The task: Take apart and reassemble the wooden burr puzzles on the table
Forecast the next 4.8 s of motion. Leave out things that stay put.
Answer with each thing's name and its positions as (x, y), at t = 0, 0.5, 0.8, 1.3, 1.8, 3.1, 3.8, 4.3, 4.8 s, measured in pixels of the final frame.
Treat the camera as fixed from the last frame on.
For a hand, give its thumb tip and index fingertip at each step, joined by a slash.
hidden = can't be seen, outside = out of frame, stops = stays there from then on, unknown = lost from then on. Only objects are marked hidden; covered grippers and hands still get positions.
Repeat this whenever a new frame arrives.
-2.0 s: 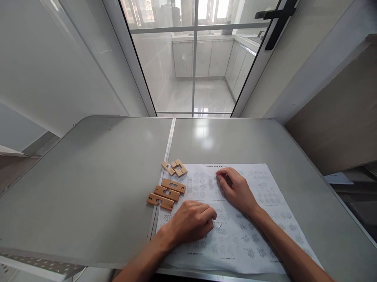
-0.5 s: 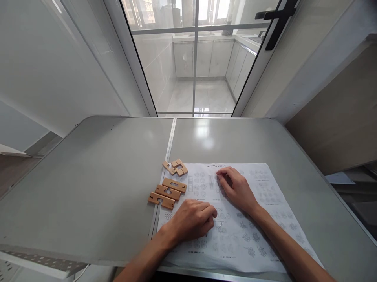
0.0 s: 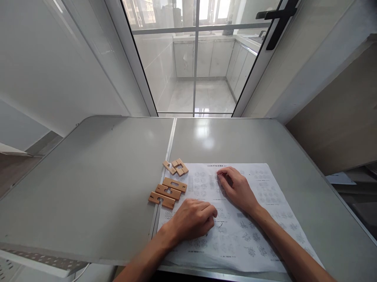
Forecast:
light notched wooden puzzle block: (170, 168) (170, 168) (170, 168) (170, 168) (170, 168) (178, 169) (217, 195) (216, 193) (213, 187)
light notched wooden puzzle block: (178, 168) (178, 168) (178, 168) (178, 168) (178, 168) (181, 167) (219, 192) stops
light notched wooden puzzle block: (183, 165) (183, 165) (183, 165) (183, 165) (183, 165) (186, 166) (225, 192) stops
left hand: (206, 214)/(213, 218) (206, 214)/(213, 218) (206, 214)/(213, 219) (183, 178)/(182, 174) (181, 175)/(166, 159) (188, 172)/(182, 160) (226, 206)/(223, 183) (220, 211)/(220, 181) (222, 206)/(216, 176)

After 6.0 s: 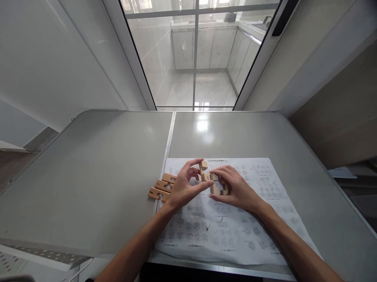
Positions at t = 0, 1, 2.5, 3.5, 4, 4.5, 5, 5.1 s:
light notched wooden puzzle block: (204, 172) (208, 172) (208, 181) (210, 177) (210, 177) (215, 178) (211, 174) (211, 174)
light notched wooden puzzle block: (224, 186) (235, 171) (235, 185) (217, 191) (217, 180) (226, 165) (232, 169) (230, 169)
left hand: (213, 183)/(204, 161) (215, 187)/(208, 161) (218, 184)/(211, 180) (217, 182)/(218, 191) (207, 172)/(202, 180) (222, 192)/(222, 182) (219, 184)/(212, 168) (219, 185)/(212, 169)
right hand: (211, 195)/(209, 175) (226, 178)/(229, 166) (254, 200)/(218, 177) (210, 206)/(208, 176) (217, 185)/(216, 172) (231, 167)/(226, 157) (240, 162)/(233, 165) (238, 163)/(233, 166)

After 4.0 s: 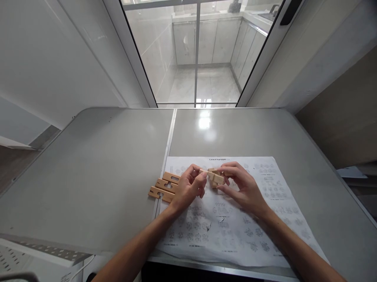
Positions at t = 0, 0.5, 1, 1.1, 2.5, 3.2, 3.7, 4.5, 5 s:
light notched wooden puzzle block: (211, 177) (217, 178) (212, 174) (213, 173) (217, 185) (219, 190) stops
light notched wooden puzzle block: (218, 179) (228, 164) (234, 168) (233, 168) (216, 177) (217, 182) stops
left hand: (208, 172)/(202, 179) (224, 192)/(223, 182) (220, 184)/(214, 167) (221, 185)/(214, 168) (213, 179)/(217, 175) (215, 183)/(219, 182) (215, 184)/(219, 183) stops
right hand: (219, 184)/(218, 172) (233, 166)/(228, 156) (242, 161)/(236, 164) (241, 162)/(235, 165) (222, 176)/(226, 182) (222, 179)/(231, 194) (221, 180)/(233, 194) (220, 181)/(230, 195) unknown

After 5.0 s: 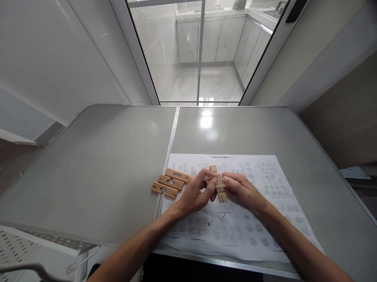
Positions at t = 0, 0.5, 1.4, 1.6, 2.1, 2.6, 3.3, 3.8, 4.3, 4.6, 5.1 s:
light notched wooden puzzle block: (220, 186) (221, 180) (204, 164) (204, 165) (214, 172) (217, 175) (222, 183) (221, 182) (221, 182) (222, 184) (233, 161)
light notched wooden puzzle block: (215, 175) (215, 176) (215, 178) (217, 179) (226, 181) (228, 179) (225, 183) (222, 177) (224, 181) (227, 184) (233, 162)
light notched wooden puzzle block: (218, 178) (218, 176) (203, 162) (203, 162) (212, 168) (215, 171) (221, 178) (218, 176) (219, 181) (221, 184) (234, 159)
left hand: (217, 181)/(219, 181) (226, 190)/(222, 171) (212, 174)/(206, 157) (214, 176)/(206, 157) (225, 189)/(214, 163) (223, 189)/(216, 164) (222, 193)/(226, 170) (228, 199)/(223, 170) (228, 198)/(225, 170) (227, 197)/(225, 171) (223, 188)/(215, 161)

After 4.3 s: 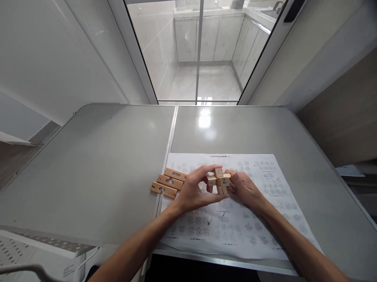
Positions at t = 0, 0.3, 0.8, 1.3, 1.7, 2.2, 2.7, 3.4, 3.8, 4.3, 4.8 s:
light notched wooden puzzle block: (221, 182) (222, 184) (234, 160) (254, 153) (257, 153) (258, 156) stops
light notched wooden puzzle block: (223, 181) (227, 183) (233, 161) (253, 155) (256, 155) stops
light notched wooden puzzle block: (219, 180) (221, 184) (235, 159) (256, 155) (258, 155) stops
brown wooden slat with oval slot: (176, 174) (176, 174) (176, 174) (176, 174) (176, 174) (176, 174) (176, 174) (185, 171) (182, 170) (190, 170) (211, 169)
brown wooden slat with notched slot: (170, 182) (170, 182) (170, 182) (170, 182) (170, 182) (170, 182) (170, 185) (180, 179) (178, 178) (180, 177) (202, 178)
brown wooden slat with notched slot: (164, 190) (164, 190) (164, 190) (164, 190) (164, 190) (164, 190) (163, 192) (174, 189) (170, 188) (174, 185) (198, 185)
left hand: (227, 197)/(224, 170) (226, 197)/(224, 171) (222, 187)/(214, 160) (217, 184)/(219, 175) (217, 185)/(221, 180) (217, 192)/(222, 191) (171, 180)/(169, 164) (183, 176)/(180, 158) (179, 183)/(177, 162) (184, 191)/(185, 165) (209, 191)/(208, 166)
right hand: (230, 172)/(231, 191) (226, 173)/(231, 192) (237, 158)/(229, 170) (250, 154)/(249, 157) (254, 152)/(251, 157) (230, 164)/(231, 168) (227, 169)/(227, 172) (221, 172)/(222, 175) (215, 182)/(216, 186) (213, 186)/(214, 189) (218, 176)/(219, 183)

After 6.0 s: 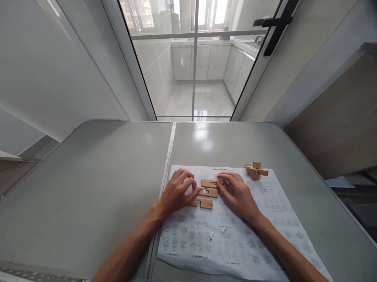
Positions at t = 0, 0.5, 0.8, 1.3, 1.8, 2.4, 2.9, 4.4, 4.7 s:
brown wooden slat with oval slot: (212, 184) (213, 183) (215, 182) (220, 178) (216, 179) (216, 179) (216, 178) (212, 182) (208, 186)
brown wooden slat with notched slot: (200, 202) (199, 204) (200, 197) (208, 190) (207, 188) stops
left hand: (200, 188)/(194, 190) (207, 214)/(197, 200) (205, 201)/(196, 200) (208, 192)/(211, 197) (207, 189)/(208, 195) (206, 189)/(208, 194) (206, 188)/(207, 194) (207, 188)/(207, 196) (207, 189)/(206, 197)
right hand: (220, 184)/(217, 179) (217, 186)/(216, 182) (218, 185)/(218, 187) (222, 182)/(219, 181) (220, 186)/(212, 178) (221, 189)/(213, 174) (221, 188)/(213, 174) (219, 192)/(210, 176) (215, 196)/(205, 179)

